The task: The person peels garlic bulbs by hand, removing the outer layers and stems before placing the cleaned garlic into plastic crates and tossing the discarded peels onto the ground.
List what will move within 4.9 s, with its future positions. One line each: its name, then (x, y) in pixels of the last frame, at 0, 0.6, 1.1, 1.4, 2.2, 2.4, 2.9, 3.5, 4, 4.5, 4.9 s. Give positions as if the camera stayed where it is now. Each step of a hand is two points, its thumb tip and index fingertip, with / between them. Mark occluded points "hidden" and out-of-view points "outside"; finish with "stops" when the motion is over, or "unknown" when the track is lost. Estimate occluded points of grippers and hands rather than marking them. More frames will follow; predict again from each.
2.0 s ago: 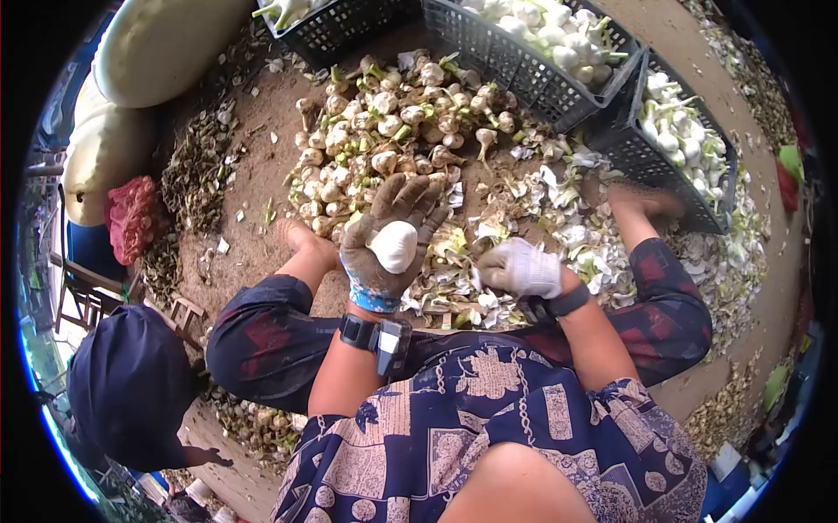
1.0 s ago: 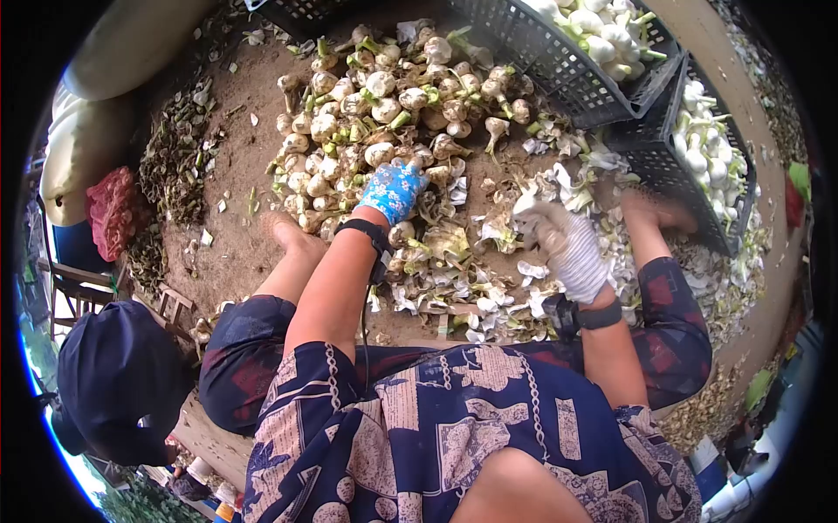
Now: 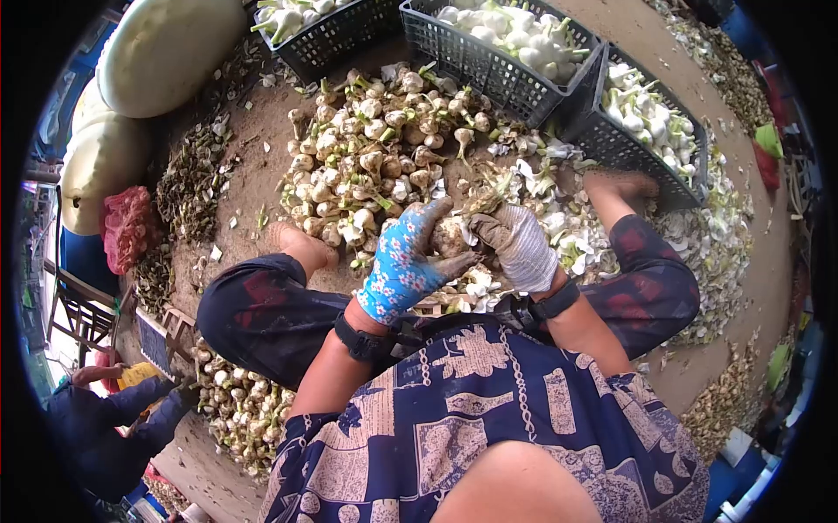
garlic bulb with thin green stem: (452, 234) (448, 197) (438, 220) (436, 219) (435, 226) (434, 217) (446, 227) (442, 231) (434, 218) (429, 224) (453, 225)
left hand: (465, 251)/(449, 203) (438, 210)/(433, 179) (406, 182)/(448, 193) (414, 191)/(446, 198) (430, 211)/(433, 181) (420, 197)/(419, 175) (446, 226)/(453, 189) (386, 193)/(413, 187) (416, 201)/(433, 193) (402, 202)/(418, 191) (418, 200)/(446, 199)
right hand: (473, 224)/(464, 220) (478, 211)/(461, 215) (531, 219)/(545, 199) (435, 228)/(456, 209) (461, 203)/(462, 192) (447, 218)/(444, 198) (461, 208)/(458, 195) (461, 249)/(456, 242) (434, 228)/(442, 202) (490, 227)/(482, 209) (458, 234)/(453, 198)

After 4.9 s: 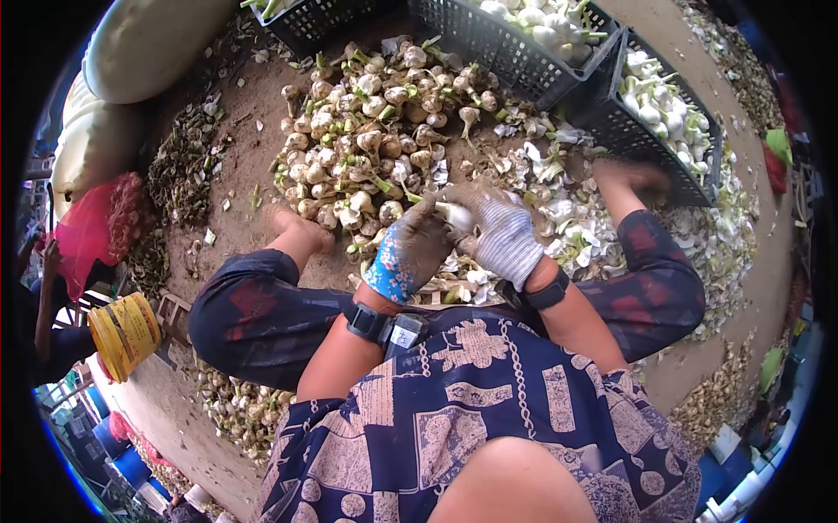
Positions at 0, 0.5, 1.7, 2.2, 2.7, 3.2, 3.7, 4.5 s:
garlic bulb with thin green stem: (457, 220) (421, 233) hidden (434, 264) hidden hidden hidden (410, 230)
garlic bulb with pointed green stem: hidden hidden (466, 224) (449, 220) (455, 205) (449, 196) (441, 198) (428, 195)
left hand: (419, 191)/(450, 190) (402, 203)/(420, 207) (478, 249)/(462, 189) (420, 195)/(451, 205) (448, 215)/(436, 186) (427, 199)/(428, 184) (440, 226)/(446, 206) (407, 204)/(409, 189)
right hand: (461, 229)/(457, 190) (430, 223)/(423, 193) (489, 213)/(478, 210) (473, 224)/(464, 230) (471, 228)/(468, 218) (530, 213)/(541, 198) (462, 216)/(467, 208) (479, 221)/(471, 188)

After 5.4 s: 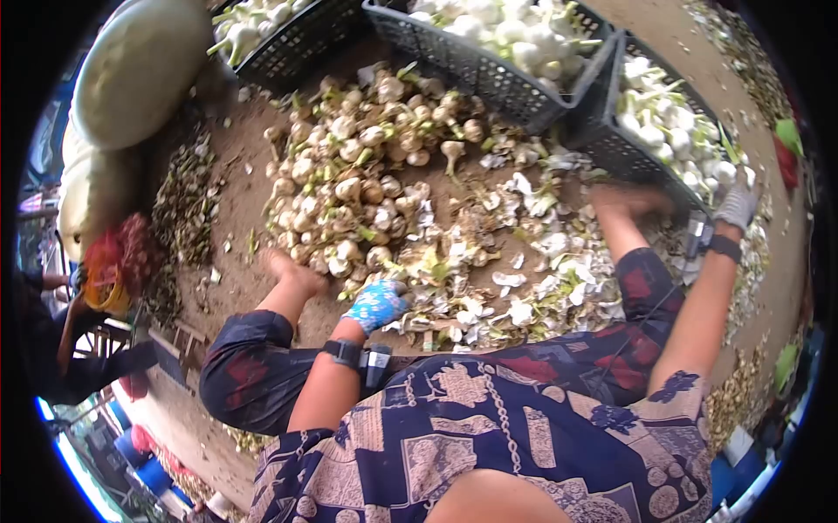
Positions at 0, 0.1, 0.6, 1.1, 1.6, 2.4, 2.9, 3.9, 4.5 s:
large garlic bulb with thick stem: hidden hidden (372, 174) (437, 223) (435, 306) (412, 325) (409, 298) (403, 327) (378, 314)
left hand: (412, 290)/(404, 290) (405, 291)/(390, 285) (386, 191)/(386, 188) (428, 246)/(406, 200) (437, 347)/(407, 296) (421, 343)/(397, 307) (381, 280)/(411, 277) (380, 307)/(415, 280) (354, 293)/(380, 255)
right hand: (734, 164)/(736, 161) (721, 156)/(731, 153) (470, 269)/(460, 258) (465, 232)/(463, 212) (465, 293)/(460, 283) (433, 303)/(428, 304) (433, 317)/(424, 314) (527, 287)/(530, 242) (490, 263)/(488, 247)

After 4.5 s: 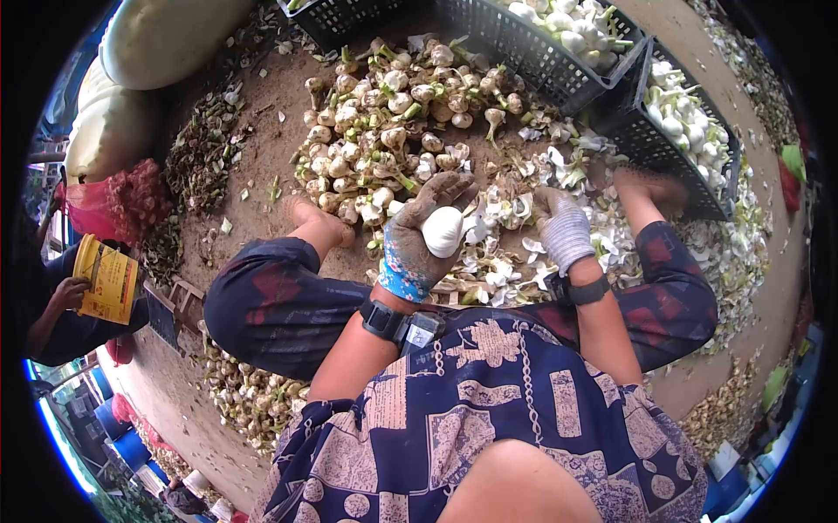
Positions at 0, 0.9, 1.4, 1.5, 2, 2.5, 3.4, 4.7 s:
large garlic bulb with thick stem: (444, 230) (407, 209) (455, 235) (458, 238) (514, 96) hidden hidden hidden
large round garlic bulb with green stem: (441, 55) (441, 55) (441, 55) (441, 55) (441, 55) (432, 43) (453, 196) (450, 196)
left hand: (426, 202)/(451, 173) (375, 173)/(406, 171) (453, 214)/(447, 196) (453, 196)/(446, 187) (486, 172)/(486, 194) (454, 65)/(437, 45) (451, 223)/(451, 163) (416, 162)/(450, 168)
right hand: (538, 209)/(537, 194) (445, 163)/(431, 150) (453, 238)/(445, 190) (474, 208)/(460, 180) (507, 83)/(515, 53) (502, 95)/(497, 75) (475, 181)/(475, 190) (588, 215)/(586, 195)

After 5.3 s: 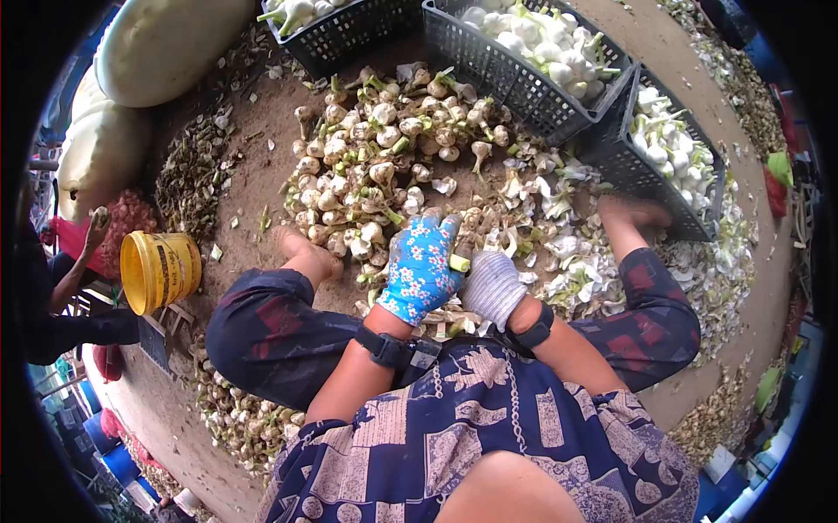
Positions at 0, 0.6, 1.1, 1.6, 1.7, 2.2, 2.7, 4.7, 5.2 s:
large round garlic bulb with green stem: (443, 265) (435, 248) (419, 243) (440, 243) (443, 243) hidden hidden hidden hidden
garlic bulb with long pale stem: (500, 135) (500, 135) (500, 135) (500, 135) (500, 135) (500, 124) (463, 212) (465, 226) (460, 232)
left hand: (458, 249)/(455, 217) (408, 210)/(447, 180) (395, 211)/(429, 176) (420, 206)/(445, 185) (404, 199)/(440, 189) (382, 198)/(407, 201) (477, 232)/(458, 196) (440, 222)/(444, 215) (465, 256)/(467, 237)
right hand: (462, 278)/(468, 272) (528, 262)/(537, 228) (505, 226)/(503, 222) (446, 262)/(444, 210) (445, 257)/(439, 205) (500, 140)/(495, 124) (489, 218)/(479, 198) (555, 243)/(564, 222) (483, 237)/(489, 233)

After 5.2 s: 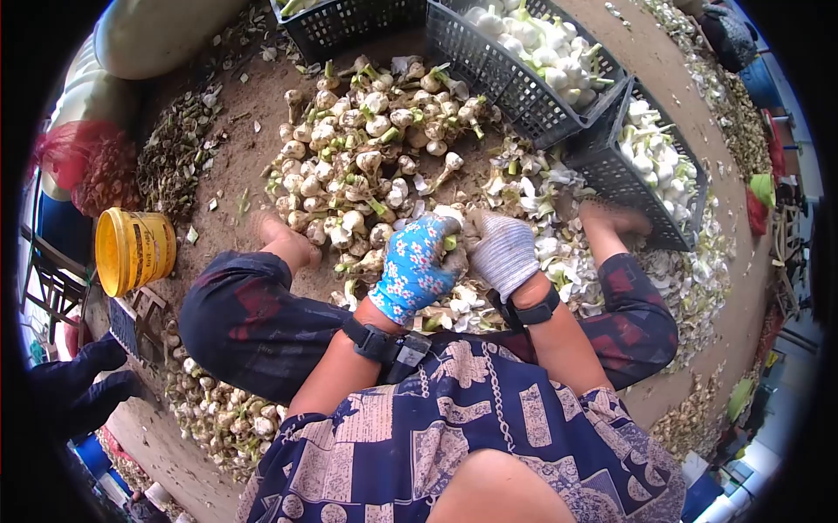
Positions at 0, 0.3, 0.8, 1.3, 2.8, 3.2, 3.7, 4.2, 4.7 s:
garlic bulb with short green stem: hidden hidden hidden (386, 228) (452, 255) (437, 256) (454, 223) (442, 233) (442, 231)
left hand: (456, 246)/(459, 226) (435, 230)/(447, 218) (448, 224)/(433, 181) (431, 261)/(424, 242) (463, 277)/(449, 216) (415, 220)/(457, 228) (461, 222)/(456, 200) (438, 212)/(454, 214) (435, 216)/(441, 208)
right hand: (472, 230)/(477, 226) (524, 249)/(535, 234) (525, 116)/(535, 72) (418, 247)/(389, 210) (472, 247)/(461, 235) (465, 255)/(457, 247) (455, 259)/(453, 246) (483, 259)/(493, 235) (455, 236)/(461, 236)

